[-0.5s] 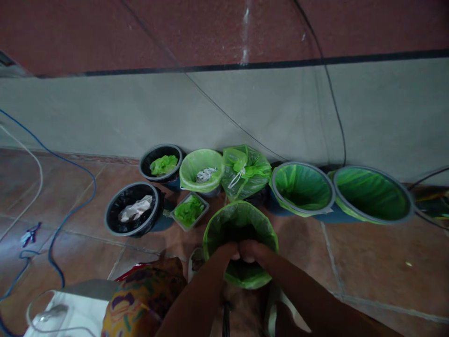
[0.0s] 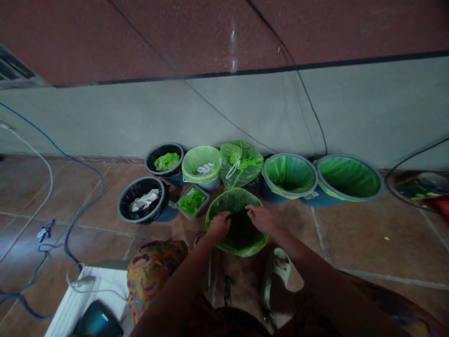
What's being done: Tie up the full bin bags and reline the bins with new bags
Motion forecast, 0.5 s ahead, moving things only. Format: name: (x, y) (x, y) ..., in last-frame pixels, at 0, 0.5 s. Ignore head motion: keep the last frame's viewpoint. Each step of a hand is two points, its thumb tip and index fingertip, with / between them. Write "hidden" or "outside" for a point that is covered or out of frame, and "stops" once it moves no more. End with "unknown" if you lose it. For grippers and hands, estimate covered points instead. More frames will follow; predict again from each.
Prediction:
left hand: (230, 224)/(230, 219) (225, 253)/(223, 252)

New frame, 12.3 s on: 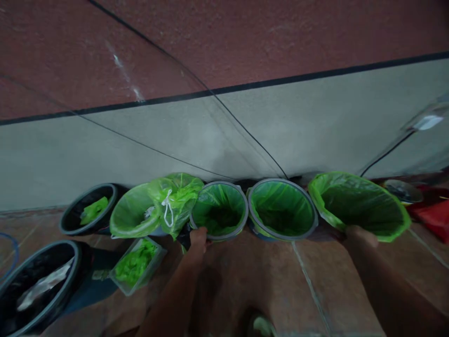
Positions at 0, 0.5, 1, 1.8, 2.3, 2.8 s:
pale green-lined bin with paper scraps: (135, 213) (135, 213) (135, 213) (132, 216) (136, 214) (125, 220)

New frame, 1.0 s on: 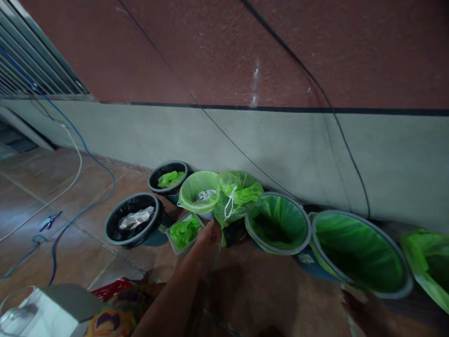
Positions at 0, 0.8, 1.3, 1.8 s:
left hand: (213, 221)/(216, 228) (198, 207)/(200, 213) (198, 203)/(197, 201) (193, 211)/(192, 211)
right hand: (340, 271)/(328, 267) (229, 201)/(239, 187) (232, 204)/(239, 194) (232, 202)/(240, 195)

